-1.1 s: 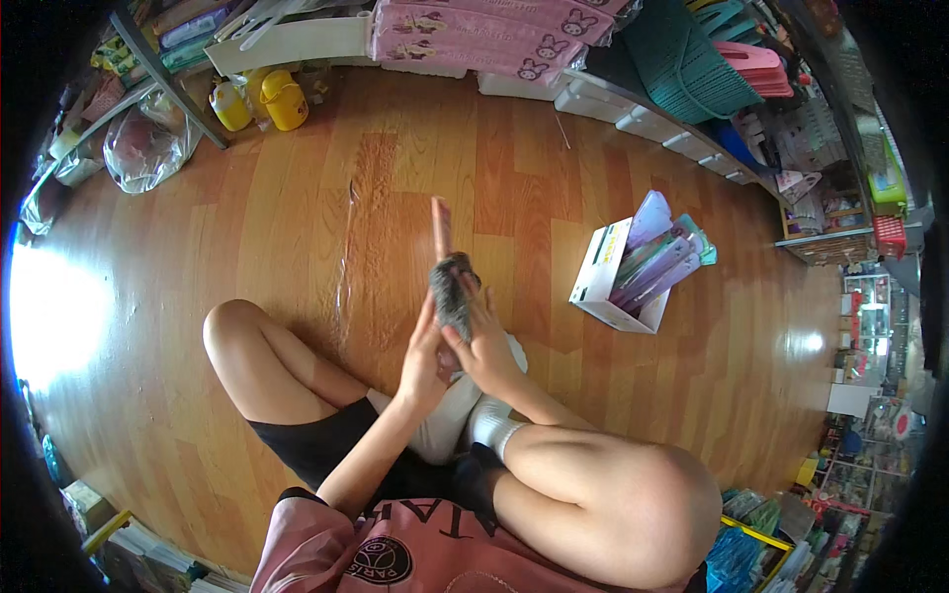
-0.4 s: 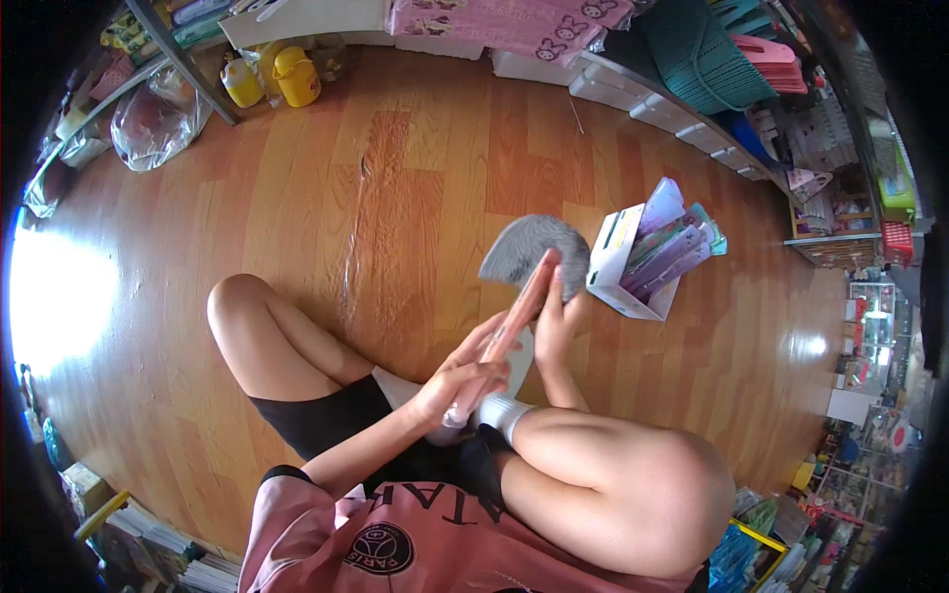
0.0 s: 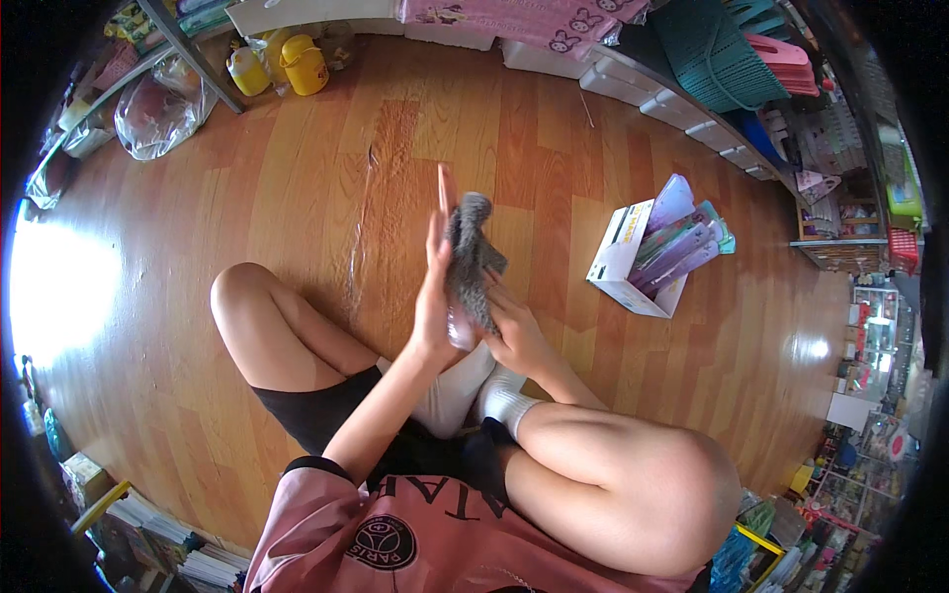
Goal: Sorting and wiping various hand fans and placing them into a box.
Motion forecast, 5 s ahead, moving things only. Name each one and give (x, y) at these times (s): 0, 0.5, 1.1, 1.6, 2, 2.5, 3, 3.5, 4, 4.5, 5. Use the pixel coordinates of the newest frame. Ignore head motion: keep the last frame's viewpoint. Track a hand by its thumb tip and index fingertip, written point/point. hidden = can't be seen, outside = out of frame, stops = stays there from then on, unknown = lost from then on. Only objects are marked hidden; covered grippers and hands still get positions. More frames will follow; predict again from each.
pink packaged folding fan: (451, 252) (500, 316) (401, 241) (541, 171) (678, 240) (664, 263) (654, 264) (707, 209) (703, 79) (702, 70) (711, 43)
gray cleaning cloth: (472, 259) (530, 226) (438, 269) (468, 359) (517, 358) (574, 332) stops
white cardboard box of fans: (644, 259) (644, 259) (644, 259) (644, 259) (644, 259) (642, 263) (625, 256) (657, 183) (648, 87) (652, 81) (642, 47)
left hand: (441, 246)/(442, 213) (500, 306)/(509, 276) (405, 236)/(401, 214) (546, 195)/(544, 195) (664, 253)/(660, 238) (637, 256)/(655, 234) (603, 271)/(584, 236) (621, 213)/(617, 152) (639, 71)/(613, 38) (628, 148)/(655, 94) (608, 117)/(625, 75)
right hand: (470, 321)/(465, 288) (510, 279)/(511, 249) (462, 329)/(447, 311) (470, 346)/(490, 352) (546, 340)/(543, 341) (624, 320)/(632, 317) (645, 300)/(639, 291) (716, 239)/(703, 240) (717, 97)/(696, 99) (682, 104)/(727, 101) (607, 68)/(637, 42)

